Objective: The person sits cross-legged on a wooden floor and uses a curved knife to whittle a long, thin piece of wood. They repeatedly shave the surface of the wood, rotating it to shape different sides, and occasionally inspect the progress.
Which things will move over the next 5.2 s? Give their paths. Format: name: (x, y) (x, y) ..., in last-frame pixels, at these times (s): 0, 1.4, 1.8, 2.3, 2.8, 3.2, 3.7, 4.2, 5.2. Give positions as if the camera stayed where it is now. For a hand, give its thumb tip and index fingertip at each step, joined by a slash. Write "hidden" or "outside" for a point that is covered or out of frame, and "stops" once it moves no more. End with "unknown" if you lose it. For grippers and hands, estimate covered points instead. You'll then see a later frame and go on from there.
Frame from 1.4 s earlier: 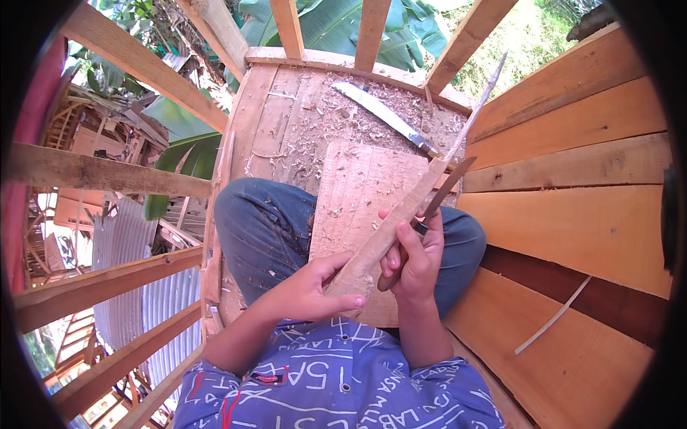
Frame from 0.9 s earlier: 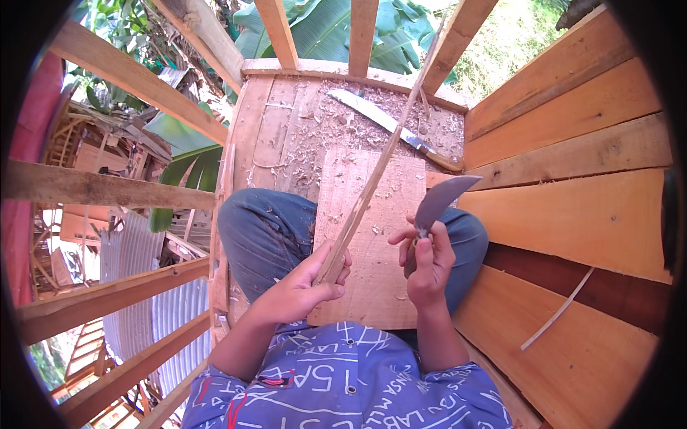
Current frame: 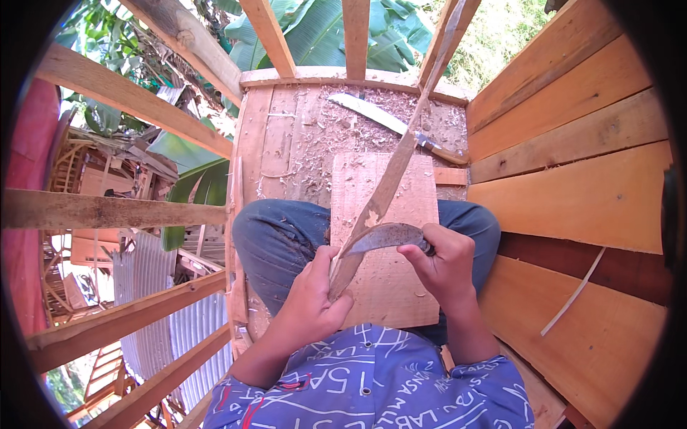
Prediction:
long tapered wooden stick: (404, 152) (405, 184) (373, 145) (438, 194) (438, 199) (418, 190) (411, 193) (422, 180) (409, 178)
curved knife: (408, 235) (499, 174) (402, 242) (471, 175) (456, 188) (447, 187) (416, 228) (419, 233) (408, 258)
left hand: (346, 291)/(342, 251) (355, 311)/(354, 283) (348, 300)/(370, 270) (366, 326)/(377, 302) (366, 328)/(375, 308) (352, 317)/(355, 289) (343, 302)/(338, 269) (367, 305)/(359, 266) (365, 312)/(384, 282)
right hand: (392, 248)/(429, 251) (484, 183)/(485, 207) (390, 250)/(417, 257) (453, 192)/(471, 212) (442, 203)/(460, 222) (433, 208)/(449, 223) (402, 239)/(414, 245) (382, 258)/(379, 252) (394, 268)/(437, 261)

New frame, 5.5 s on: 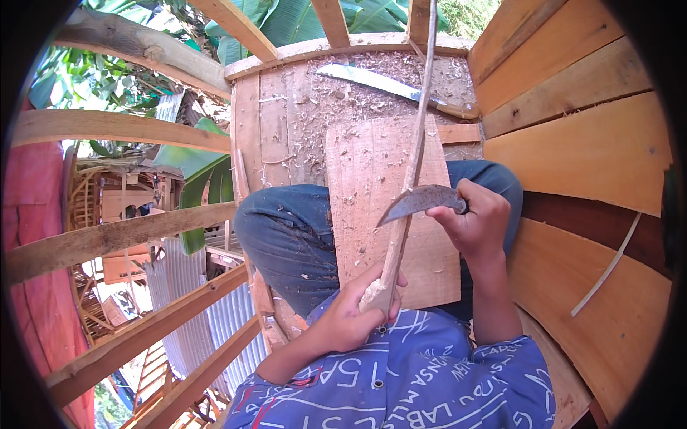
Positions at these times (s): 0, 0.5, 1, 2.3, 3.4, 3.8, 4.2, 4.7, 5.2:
long tapered wooden stick: (415, 156) (424, 159) (425, 155) (424, 148) (411, 150) (416, 154) (381, 151) (409, 151) (425, 155)
curved knife: (438, 196) (423, 214) (424, 200) (436, 178) (419, 177) (403, 210) (431, 195) (388, 248) (398, 237)
left hand: (380, 313)/(401, 283) (375, 307)/(384, 267) (362, 308)/(378, 270) (365, 299)/(365, 252) (352, 304)/(362, 257) (352, 308)/(368, 263) (341, 305)/(360, 258) (329, 313)/(357, 272) (335, 314)/(363, 274)
right hand: (419, 210)/(467, 211) (421, 222)/(458, 223) (409, 218)/(440, 225) (417, 203)/(454, 202) (405, 199)/(436, 202) (407, 199)/(430, 199) (420, 232)/(430, 223) (424, 241)/(426, 252) (420, 250)/(429, 260)

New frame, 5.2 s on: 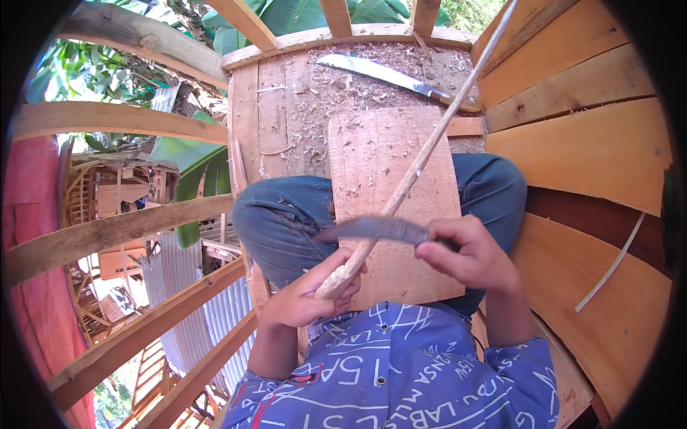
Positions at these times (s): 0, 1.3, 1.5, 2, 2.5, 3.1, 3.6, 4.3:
long tapered wooden stick: (428, 148) (404, 146) (398, 139) (432, 137) (454, 151) (441, 155) (353, 104) (364, 119)
curved knife: (401, 231) (459, 178) (500, 171) (473, 174) (477, 169) (476, 171) (478, 168) (465, 162)
left hand: (338, 310)/(365, 268) (332, 293)/(352, 266) (341, 283)/(351, 259) (395, 271)/(360, 229) (394, 288)/(390, 247) (413, 272)/(418, 265) (361, 241)/(346, 214) (345, 250)/(330, 229)
right hand: (424, 244)/(432, 254) (449, 196)/(442, 207) (483, 186)/(465, 201) (424, 211)/(442, 214) (433, 199)/(454, 203) (447, 202)/(462, 206) (450, 197)/(455, 208) (449, 180)/(456, 196)

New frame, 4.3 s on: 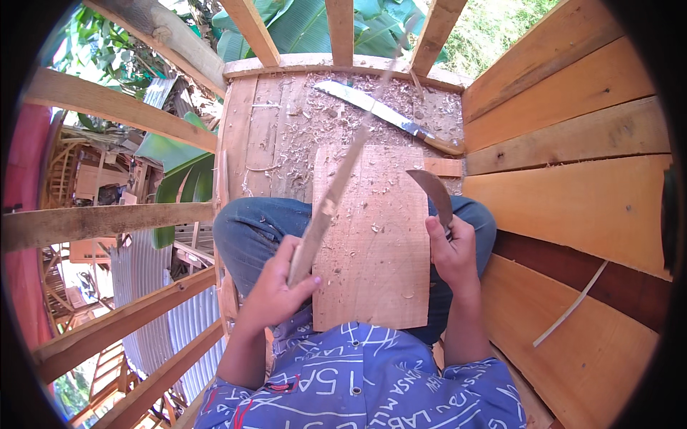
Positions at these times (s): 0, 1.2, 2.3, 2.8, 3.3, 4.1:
long tapered wooden stick: (352, 153) (294, 132) (308, 132) (274, 135) (282, 137) (287, 131)
curved knife: (441, 204) (420, 149) (424, 156) (433, 147) (432, 142) (430, 129)
small rectangular orange wood block: (443, 167) (426, 168) (433, 175) (423, 150) (422, 144) (422, 134)
left hand: (319, 275)/(307, 253) (259, 193)/(249, 172) (275, 184)/(275, 171) (235, 187)/(240, 178) (239, 185)/(249, 176) (247, 181)/(258, 174)
right hand: (423, 220)/(429, 234) (431, 163)/(430, 155) (429, 181)/(442, 169) (425, 170)/(437, 154) (425, 161)/(435, 145) (423, 153)/(437, 135)

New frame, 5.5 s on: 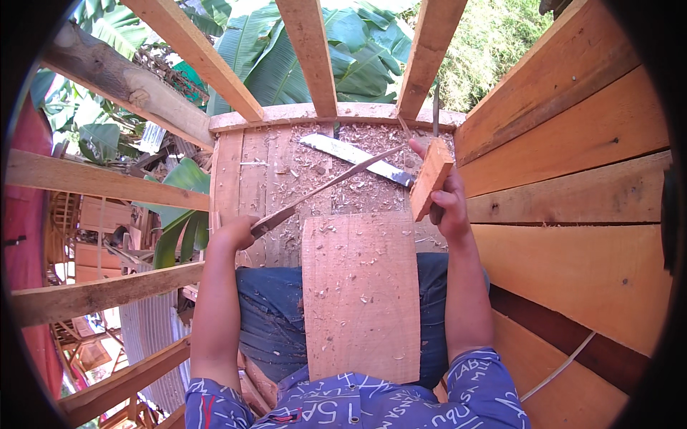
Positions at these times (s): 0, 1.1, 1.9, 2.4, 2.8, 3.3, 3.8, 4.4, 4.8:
long tapered wooden stick: (303, 199) (301, 201) (288, 187) (296, 192) stops
curved knife: (436, 127) (425, 133) (450, 130) (429, 138) (426, 136) (411, 226) (385, 304) (402, 279) (437, 275)
small rectangular orange wood block: (432, 178) (423, 180) (441, 178) (433, 186) (420, 192) (366, 257) (342, 302) (357, 323) (357, 317)
left hand: (251, 236)/(260, 226) (252, 236)/(259, 226) (244, 240)/(250, 236) (260, 234)/(261, 217) (307, 219)/(301, 200) (380, 300)/(356, 267) (356, 346)/(356, 310) (348, 360)/(336, 350) (339, 343)/(331, 330)
right hand: (436, 193)/(423, 145) (422, 197)/(419, 152) (445, 190)/(436, 150) (446, 185)/(418, 176) (432, 198)/(402, 185) (397, 263)/(389, 244) (384, 331)/(387, 325) (373, 319)/(378, 283) (420, 298)/(404, 287)

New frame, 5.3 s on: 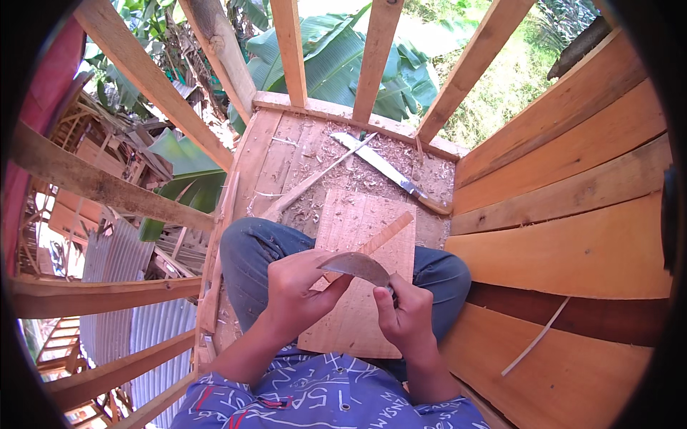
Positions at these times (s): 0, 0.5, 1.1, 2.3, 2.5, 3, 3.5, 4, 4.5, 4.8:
curved knife: (372, 271) (440, 244) (471, 234) (393, 251) (477, 222) (481, 221) (398, 256) (385, 273) (403, 252) (386, 247)
small rectangular orange wood block: (370, 246) (367, 258) (371, 270) (359, 256) (360, 273) (349, 259) (364, 243) (354, 247) (357, 246) (325, 252)
left hand: (351, 273)/(347, 261) (356, 280)/(352, 266) (357, 290)/(350, 274) (349, 281)/(342, 266) (347, 293)/(339, 278) (335, 288)/(329, 277) (341, 265)/(355, 267) (323, 261)/(336, 268) (333, 275)/(346, 284) (300, 282)/(314, 292)
right hand: (375, 285)/(390, 294) (424, 265)/(432, 284) (450, 250)/(454, 272) (390, 263)/(404, 278) (459, 238)/(457, 262) (463, 237)/(462, 263) (389, 268)/(410, 282) (396, 274)/(417, 289) (398, 263)/(425, 278) (389, 255)/(416, 271)

